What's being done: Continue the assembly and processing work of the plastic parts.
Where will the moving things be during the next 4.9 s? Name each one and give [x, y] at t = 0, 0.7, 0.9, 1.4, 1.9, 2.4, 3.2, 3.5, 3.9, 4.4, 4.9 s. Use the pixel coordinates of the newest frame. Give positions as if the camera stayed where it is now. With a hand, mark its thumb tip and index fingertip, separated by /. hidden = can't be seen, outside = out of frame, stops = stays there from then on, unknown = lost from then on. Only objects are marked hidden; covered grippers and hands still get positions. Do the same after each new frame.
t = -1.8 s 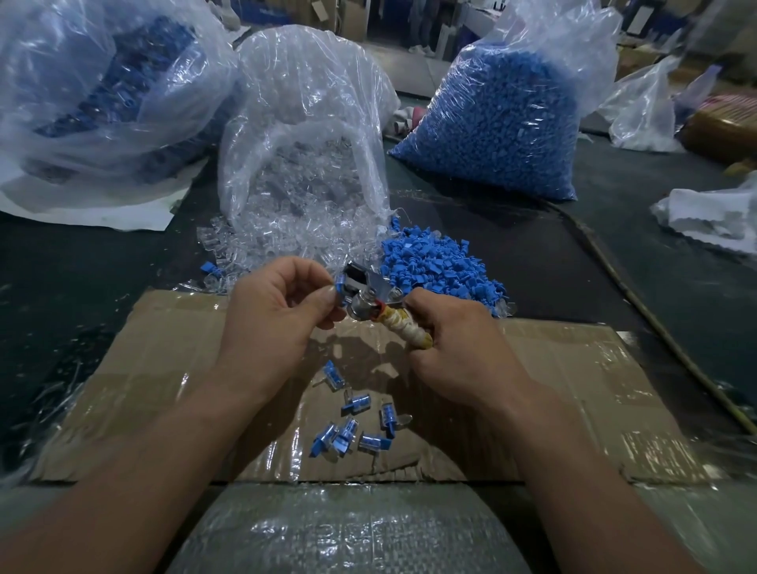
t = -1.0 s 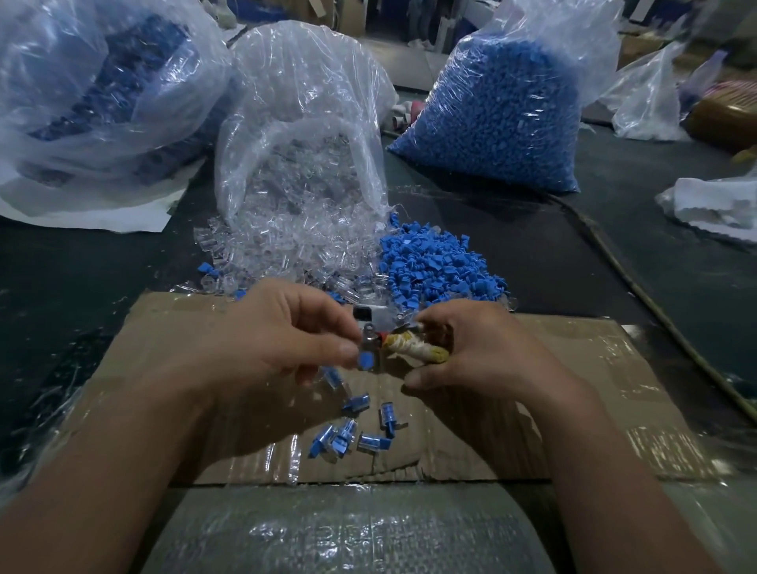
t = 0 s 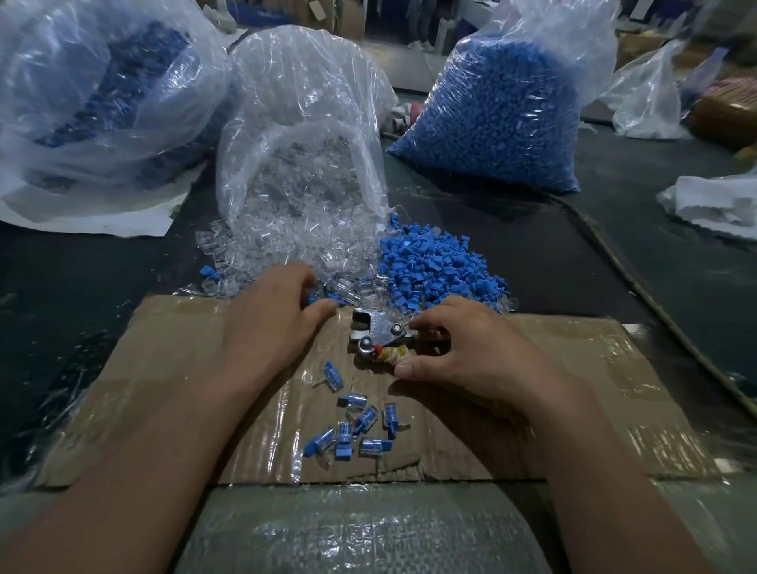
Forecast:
clear plastic housing: hidden [333, 286] [368, 299] [365, 296] [361, 296] [360, 302] [361, 322] [367, 320] [366, 323] [368, 328] [355, 320]
blue plastic insert: hidden hidden hidden hidden [404, 282] [370, 304] [368, 318] [373, 312] [371, 315] [372, 322] [358, 311]
left hand: [337, 290]/[318, 276] [329, 282]/[335, 281] [359, 300]/[361, 298] [360, 298]/[365, 292] [358, 295]/[362, 306] [361, 291]/[373, 315] [362, 295]/[357, 315] [366, 325]/[373, 310] [359, 328]/[369, 316] [363, 333]/[370, 321] [349, 322]/[356, 312]
right hand: [384, 368]/[398, 314] [388, 310]/[395, 287] [353, 320]/[363, 280] [365, 306]/[364, 296] [393, 283]/[398, 277] [364, 315]/[370, 296] [351, 336]/[357, 292] [355, 325]/[367, 304] [362, 323]/[360, 294] [365, 328]/[363, 302] [385, 321]/[390, 284]

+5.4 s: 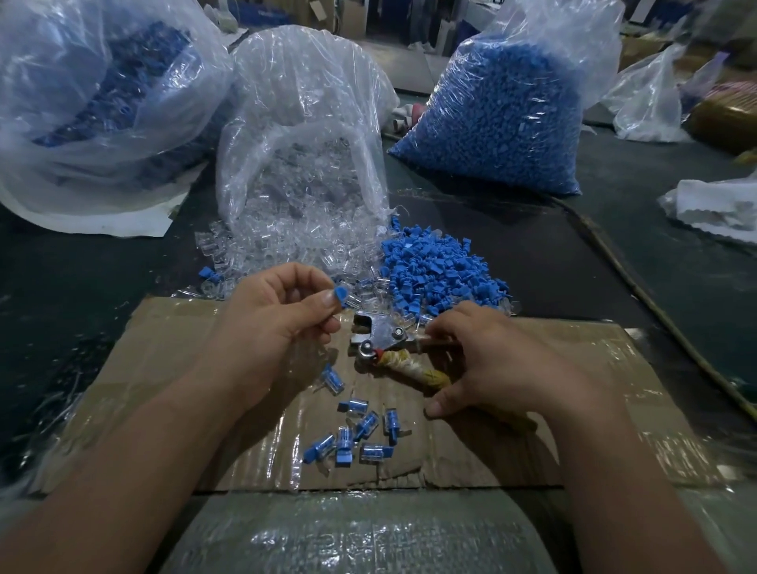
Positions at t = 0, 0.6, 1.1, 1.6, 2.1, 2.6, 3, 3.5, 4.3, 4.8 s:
metal pliers with yellow wrapped handle: [405, 359] [406, 306] [395, 309] [395, 314] [388, 312] [402, 354] [400, 353] [400, 354] stops
clear plastic housing: [338, 303] [340, 295] [344, 291] [345, 292] [341, 291] [386, 373] [383, 423] stops
blue plastic insert: [341, 293] [332, 287] [335, 286] [336, 287] [332, 283] [389, 384] [381, 437] stops
left hand: [331, 306]/[337, 291] [325, 294]/[330, 286] [330, 291]/[335, 284] [332, 295]/[339, 289] [325, 287]/[331, 279] [380, 384]/[389, 370] [379, 374]/[391, 356] [279, 285]/[274, 259] [290, 278]/[294, 251] [306, 297]/[296, 263]
right hand: [414, 408]/[414, 325] [423, 331]/[423, 313] [398, 341]/[405, 312] [394, 347]/[393, 321] [388, 341]/[383, 303] [383, 393]/[395, 344] [383, 399]/[393, 324] [385, 369]/[399, 321] [417, 318]/[424, 320] [443, 296]/[452, 309]

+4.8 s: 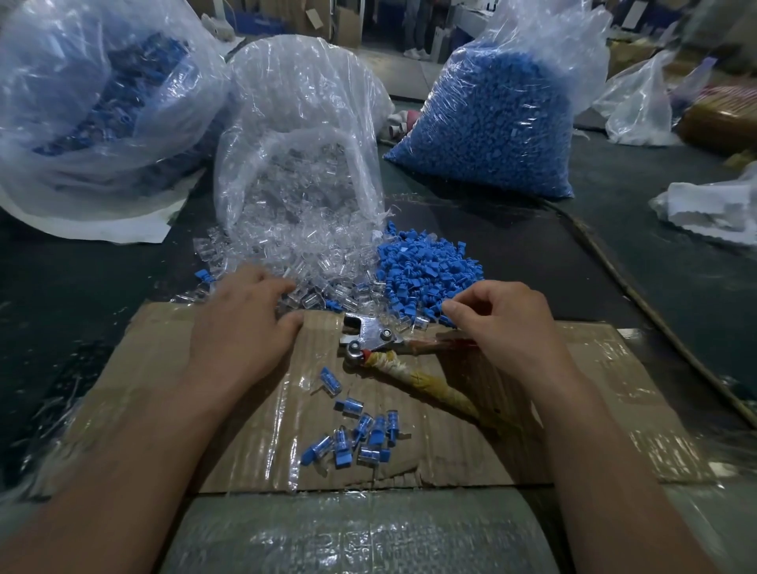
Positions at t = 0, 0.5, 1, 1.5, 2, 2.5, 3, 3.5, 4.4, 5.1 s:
metal pliers with yellow wrapped handle: [400, 360] [400, 360] [400, 360] [400, 360] [400, 360] [400, 360] [400, 360] [400, 360] [400, 360] [399, 339]
clear plastic housing: hidden hidden [333, 298] [344, 303] [356, 311] [363, 320] [363, 327] [363, 327] [352, 318] [345, 309]
blue plastic insert: hidden hidden hidden hidden [390, 299] [370, 319] [368, 324] [371, 322] [354, 309] [342, 299]
left hand: [303, 301]/[292, 267] [302, 295]/[302, 267] [333, 310]/[339, 288] [340, 309]/[345, 306] [356, 318]/[355, 304] [360, 325]/[367, 311] [362, 331]/[369, 320] [354, 338]/[368, 322] [347, 319]/[348, 311] [337, 309]/[338, 302]
right hand: [438, 299]/[446, 311] [442, 296]/[449, 311] [436, 311]/[438, 303] [442, 305]/[440, 308] [378, 310]/[378, 287] [359, 330]/[353, 299] [358, 336]/[354, 305] [362, 333]/[359, 294] [406, 337]/[414, 308] [418, 358]/[417, 345]

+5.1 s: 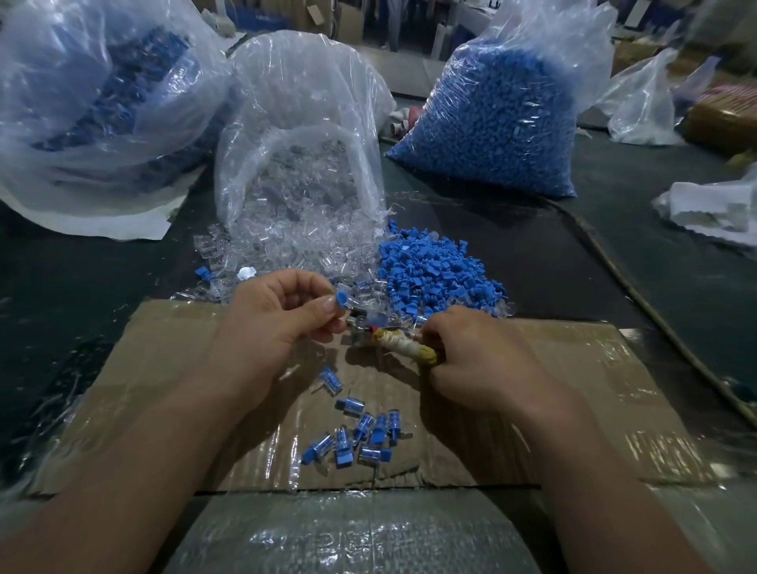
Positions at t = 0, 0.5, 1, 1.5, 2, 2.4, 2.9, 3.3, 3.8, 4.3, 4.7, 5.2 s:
metal pliers with yellow wrapped handle: [399, 340] [392, 305] [387, 316] [383, 316] [392, 340] [394, 353] [393, 354] [400, 358] stops
clear plastic housing: [344, 308] [341, 296] [341, 296] [335, 294] [354, 303] [387, 394] [381, 398] stops
blue plastic insert: [342, 298] [333, 286] [333, 289] [327, 287] [351, 311] [385, 407] [379, 411] stops
clear plastic housing: hidden hidden hidden hidden hidden hidden hidden hidden [344, 296] [346, 298] [349, 298] [361, 305]
blue plastic insert: hidden hidden hidden hidden hidden hidden hidden hidden hidden hidden [428, 292] [370, 304]
left hand: [337, 308]/[337, 301] [329, 295]/[331, 290] [328, 298]/[331, 292] [323, 295]/[327, 291] [336, 313]/[350, 302] [391, 400]/[394, 393] [287, 289]/[285, 264] [282, 296]/[285, 289] [339, 312]/[348, 288] [336, 317]/[348, 289] [342, 312]/[351, 301] [356, 317]/[362, 297]
right hand: [418, 358]/[417, 345] [411, 341]/[409, 316] [398, 352]/[394, 325] [389, 349]/[389, 331] [395, 377]/[393, 337] [381, 394]/[389, 326] [385, 387]/[389, 312] [422, 306]/[425, 308] [447, 294]/[444, 297] [443, 301]/[441, 299] [413, 297]/[417, 290] [363, 313]/[370, 314]

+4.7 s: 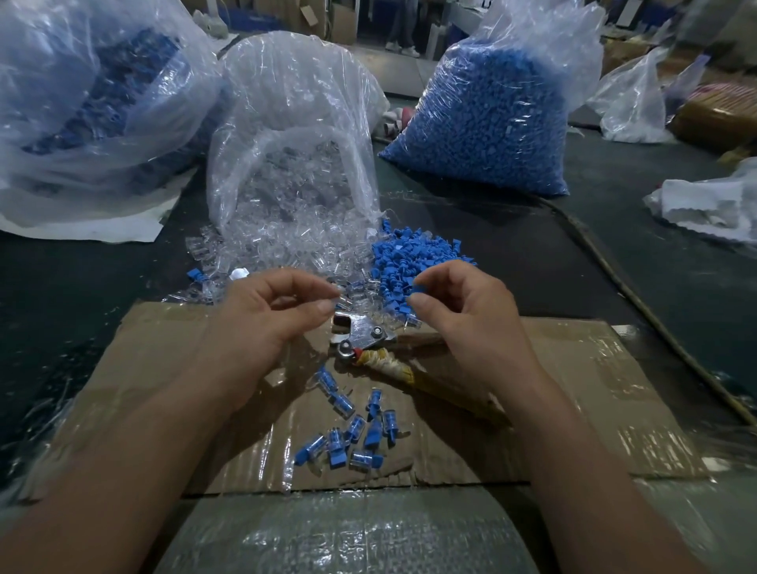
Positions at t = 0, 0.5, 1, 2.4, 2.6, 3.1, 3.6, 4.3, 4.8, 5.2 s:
metal pliers with yellow wrapped handle: [390, 357] [390, 357] [390, 357] [390, 357] [390, 357] [384, 357] [397, 299] [377, 314] stops
clear plastic housing: [338, 298] [350, 305] [351, 313] [352, 329] [329, 309] [325, 302] [323, 295] [330, 294] stops
blue plastic insert: [418, 291] [360, 304] [355, 311] [355, 323] [330, 300] [322, 293] stops
left hand: [331, 313]/[340, 301] [345, 317]/[350, 297] [348, 320]/[359, 299] [343, 333]/[350, 324] [322, 314]/[330, 305] [313, 306]/[316, 296] [308, 292]/[312, 288] stops
right hand: [403, 296]/[406, 289] [352, 313]/[359, 313] [339, 321]/[345, 295] [345, 338]/[348, 296] [394, 326]/[398, 301] [390, 393]/[393, 335] [417, 335]/[415, 315] [385, 350]/[385, 323] [376, 352]/[368, 326] [382, 353]/[371, 320]

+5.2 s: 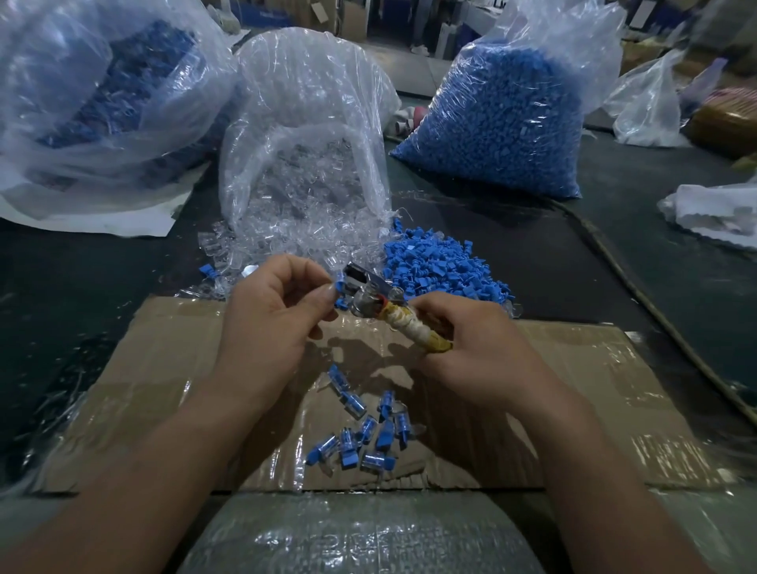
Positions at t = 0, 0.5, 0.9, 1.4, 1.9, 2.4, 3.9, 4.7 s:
metal pliers with yellow wrapped handle: [399, 315] [411, 333] [410, 358] [404, 360] [409, 365] stops
clear plastic housing: [348, 293] [347, 291] [407, 397] [399, 450] stops
blue plastic insert: [339, 288] [345, 282] [410, 407] [400, 467] stops
clear plastic housing: hidden hidden hidden hidden hidden hidden [343, 302] [368, 316]
blue plastic insert: hidden hidden hidden hidden hidden hidden [445, 296] [375, 312]
left hand: [331, 289]/[338, 286] [337, 286]/[340, 280] [410, 406]/[417, 392] [302, 289]/[305, 274] [263, 290]/[264, 296] [266, 284]/[278, 267] [340, 309]/[348, 301] [372, 318]/[375, 306]
right hand: [400, 353]/[390, 319] [425, 374]/[401, 325] [400, 398]/[394, 335] [393, 407]/[391, 320] [411, 341]/[413, 305] [428, 321]/[429, 299] [439, 291]/[443, 294] [365, 316]/[370, 319]

